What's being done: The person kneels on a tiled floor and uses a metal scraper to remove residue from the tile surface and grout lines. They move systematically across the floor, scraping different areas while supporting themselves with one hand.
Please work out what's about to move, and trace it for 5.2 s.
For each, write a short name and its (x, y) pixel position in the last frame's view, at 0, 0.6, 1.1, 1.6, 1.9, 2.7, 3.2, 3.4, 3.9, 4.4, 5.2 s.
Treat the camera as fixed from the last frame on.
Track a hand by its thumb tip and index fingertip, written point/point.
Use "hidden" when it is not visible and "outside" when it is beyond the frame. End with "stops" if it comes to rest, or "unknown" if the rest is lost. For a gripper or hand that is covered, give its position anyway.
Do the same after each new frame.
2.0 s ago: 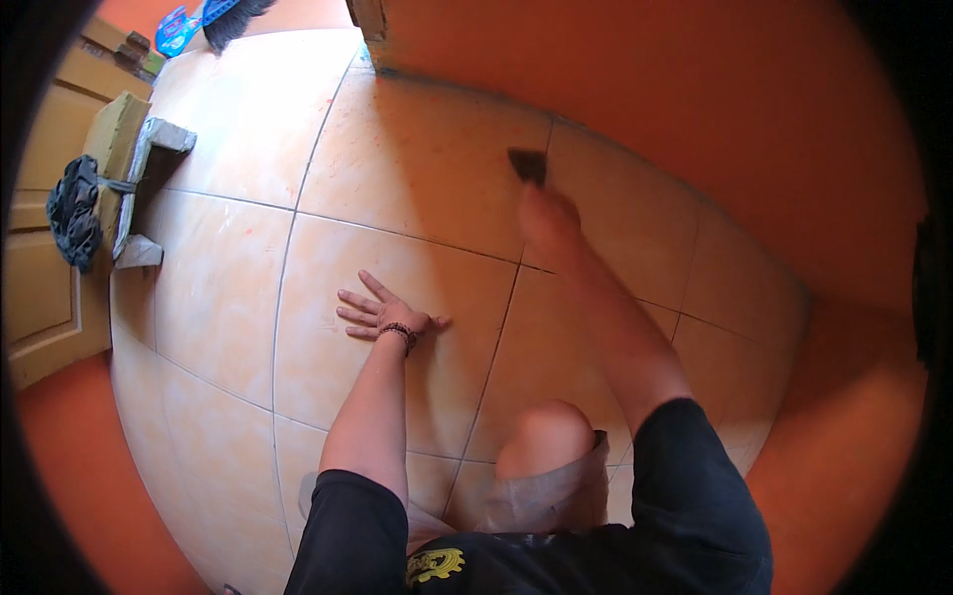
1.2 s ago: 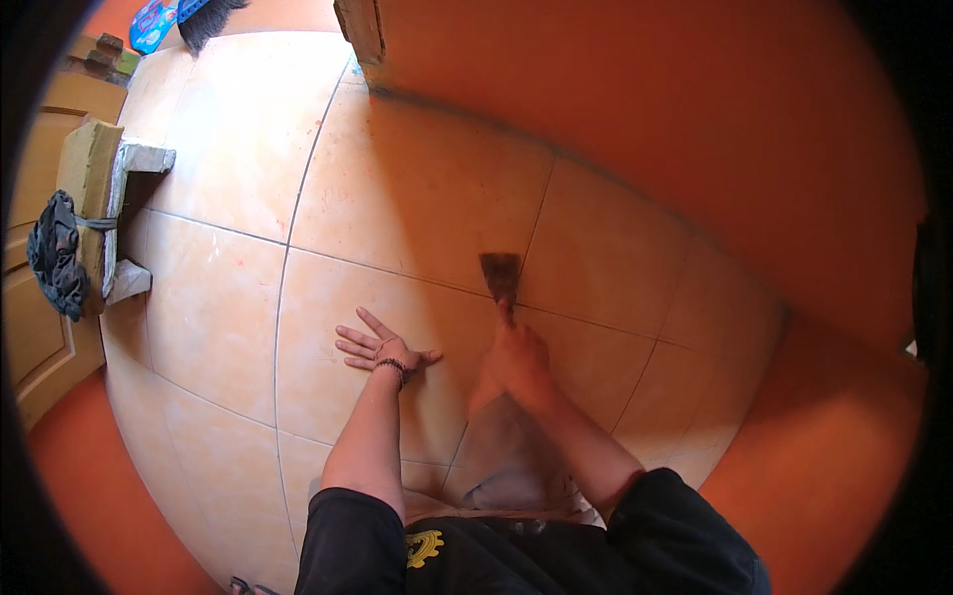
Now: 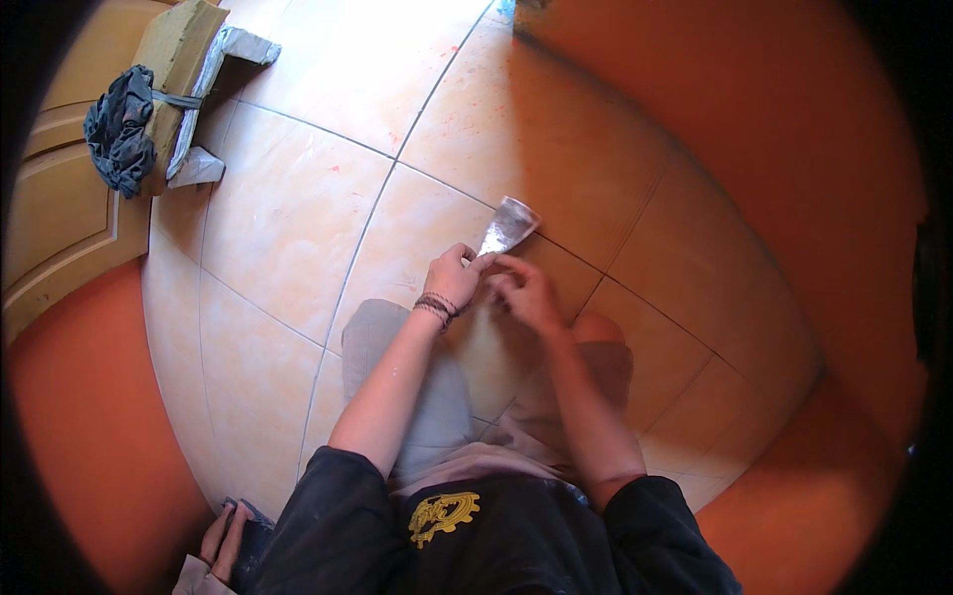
metal scraper with wooden handle: (490, 250) (367, 220) (378, 186) (356, 248) (361, 246) (292, 184) (315, 193) (339, 181) (397, 135) (423, 67) (433, 69)
left hand: (488, 261)/(468, 255) (363, 239)/(363, 208) (371, 213)/(372, 183) (353, 267)/(347, 232) (360, 259)/(348, 229) (302, 219)/(297, 193) (309, 207)/(308, 183) (336, 210)/(335, 181) (381, 152)/(390, 128) (408, 96)/(416, 72) (423, 90)/(426, 69)
right hand: (501, 281)/(507, 253) (518, 214)/(596, 172) (518, 214)/(595, 170) unknown

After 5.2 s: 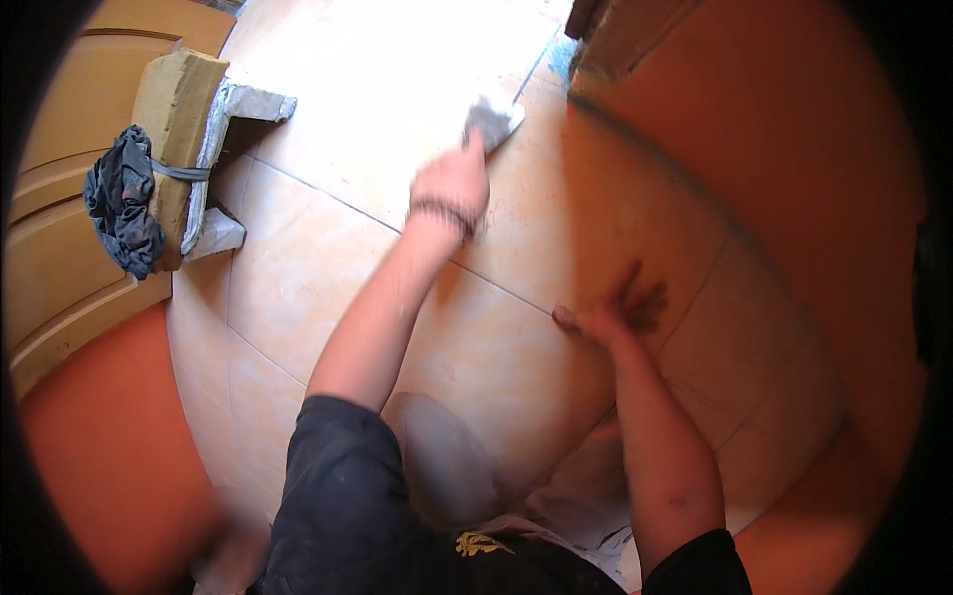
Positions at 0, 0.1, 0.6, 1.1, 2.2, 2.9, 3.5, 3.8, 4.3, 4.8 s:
metal scraper with wooden handle: (476, 144) (478, 174) (518, 69) (528, 84) (523, 54) (427, 67) (428, 49) (428, 40) (455, 46) (437, 6)
left hand: (465, 173)/(468, 141) (467, 190)/(470, 160) (514, 100)/(511, 75) (523, 103)/(518, 78) (521, 84)/(514, 59) (424, 88)/(422, 79) (427, 55)/(428, 58) (427, 45)/(431, 49) (451, 47)/(452, 50) (447, 21)/(447, 32)
right hand: (561, 311)/(644, 265) (564, 316)/(647, 271) (561, 324)/(649, 279) (563, 334)/(650, 283) unknown

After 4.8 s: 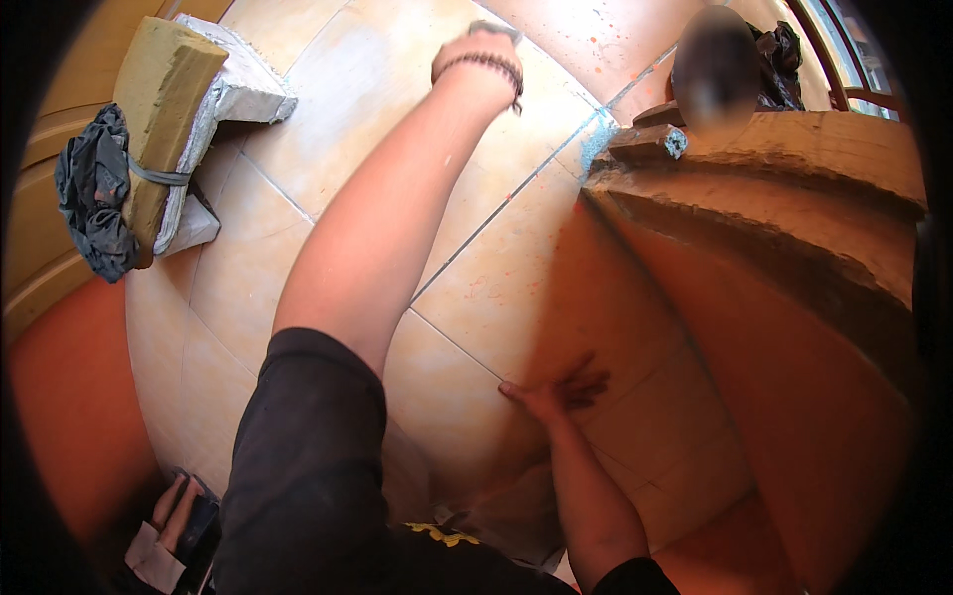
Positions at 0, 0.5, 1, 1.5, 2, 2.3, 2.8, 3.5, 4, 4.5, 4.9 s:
metal scraper with wooden handle: (488, 45) (466, 160) (461, 366) (502, 402) (482, 440) (527, 364) (527, 408) (614, 367) (573, 423) (639, 375) (656, 362)
left hand: (495, 69)/(488, 76) (461, 196)/(459, 153) (460, 398)/(455, 353) (411, 370)/(381, 331) (400, 341)/(347, 281) (404, 341)/(346, 279) (401, 344)/(345, 281) (406, 342)/(349, 278) (392, 338)/(338, 278) unknown

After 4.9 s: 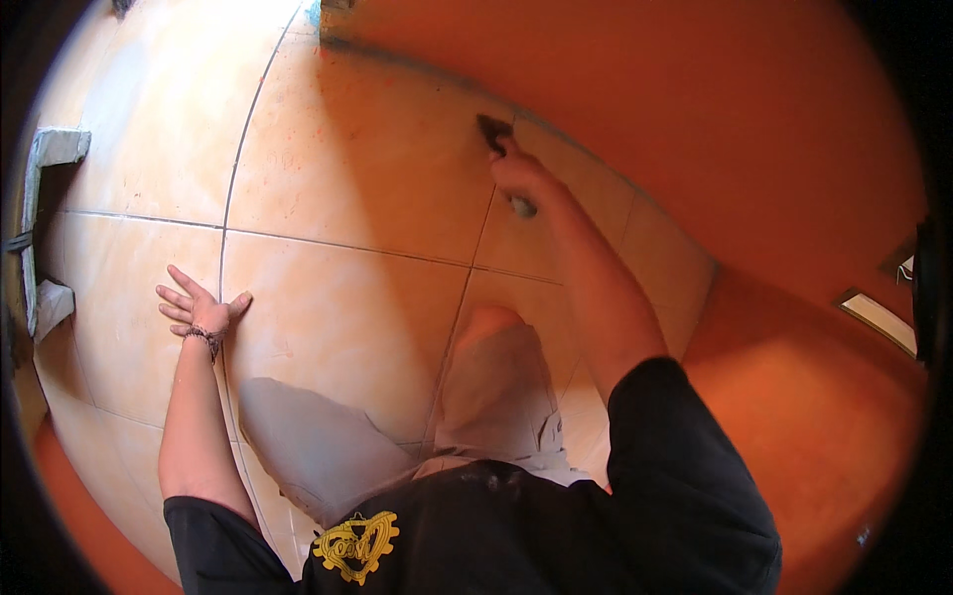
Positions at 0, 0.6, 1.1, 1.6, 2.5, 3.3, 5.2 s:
metal scraper with wooden handle: (503, 155) (501, 188) (485, 199) (494, 138) (432, 184) (415, 241) (376, 228)
left hand: (245, 298)/(170, 265) (250, 285)/(172, 261) (300, 254)/(210, 215) (308, 248)/(215, 207) (311, 252)/(213, 212) (312, 254)/(216, 214) (300, 256)/(208, 220)
right hand: (488, 167)/(500, 154) (495, 203)/(500, 164) (482, 178)/(487, 155) (479, 142)/(482, 122) (426, 175)/(436, 150) (407, 234)/(413, 194) (366, 184)/(370, 166)

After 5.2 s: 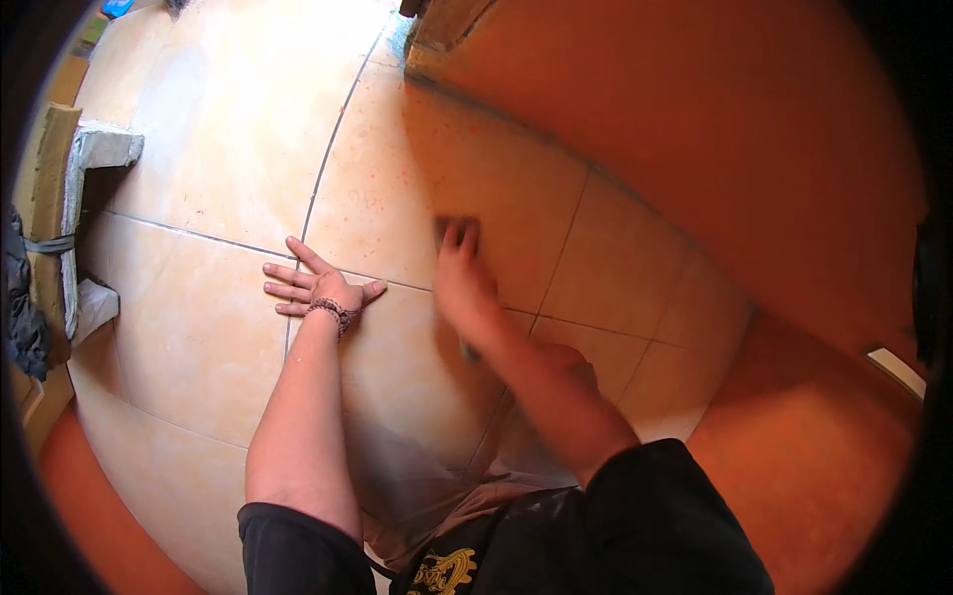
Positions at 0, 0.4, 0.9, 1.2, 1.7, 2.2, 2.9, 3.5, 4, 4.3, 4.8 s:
metal scraper with wooden handle: (460, 269) (487, 157) (475, 215) (493, 200) (473, 257) (474, 277) (493, 288) (433, 321) (418, 322) (455, 349) (477, 292)
left hand: (378, 286)/(283, 240) (386, 283)/(291, 236) (385, 282)/(292, 234) (389, 285)/(294, 236) (387, 283)/(293, 236) (389, 282)/(293, 236) (390, 283)/(294, 238) (409, 309)/(386, 310) (402, 302)/(413, 307) (390, 309)/(389, 307) (304, 309)/(219, 315)
right hand: (453, 226)/(456, 207) (459, 164)/(462, 162) (467, 176)/(477, 178) (488, 165)/(499, 156) (463, 257)/(488, 218) (491, 298)/(469, 258) (489, 267)/(481, 255) (446, 324)/(435, 307) (425, 359)/(433, 329) (468, 358)/(464, 340) (498, 313)/(481, 283)

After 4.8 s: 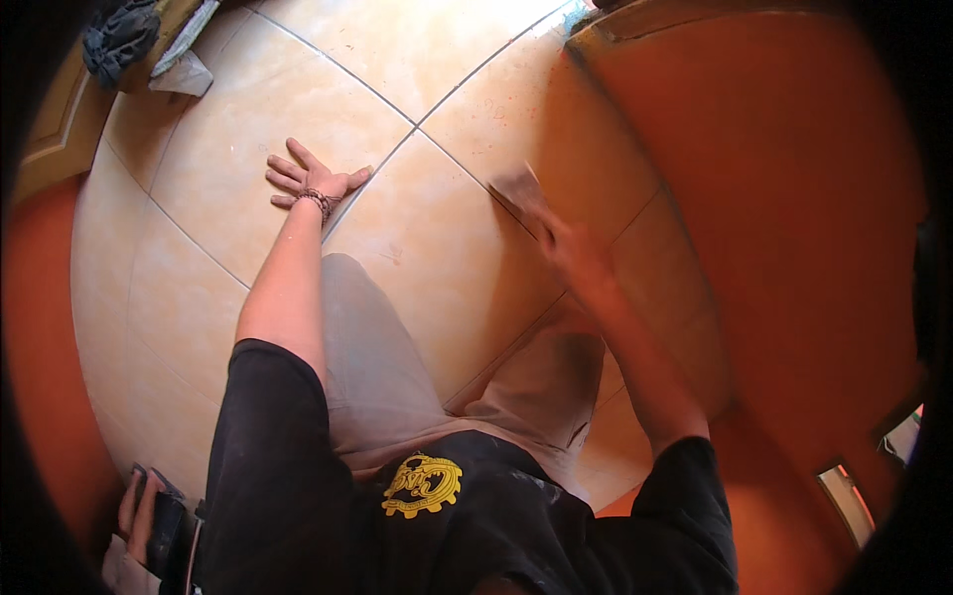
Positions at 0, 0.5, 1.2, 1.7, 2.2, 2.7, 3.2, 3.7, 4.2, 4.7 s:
metal scraper with wooden handle: (535, 214) (529, 154) (523, 237) (480, 116) (476, 158) (472, 209) (540, 122) (545, 152) (537, 193) (584, 110)
right hand: (545, 238)/(540, 209) (539, 195)/(528, 169) (533, 259)/(520, 231) (491, 156)/(481, 128) (487, 184)/(480, 150) (477, 218)/(476, 181) (524, 153)/(526, 139) (539, 179)/(547, 159) (542, 207)/(552, 163) (557, 138)/(569, 124)

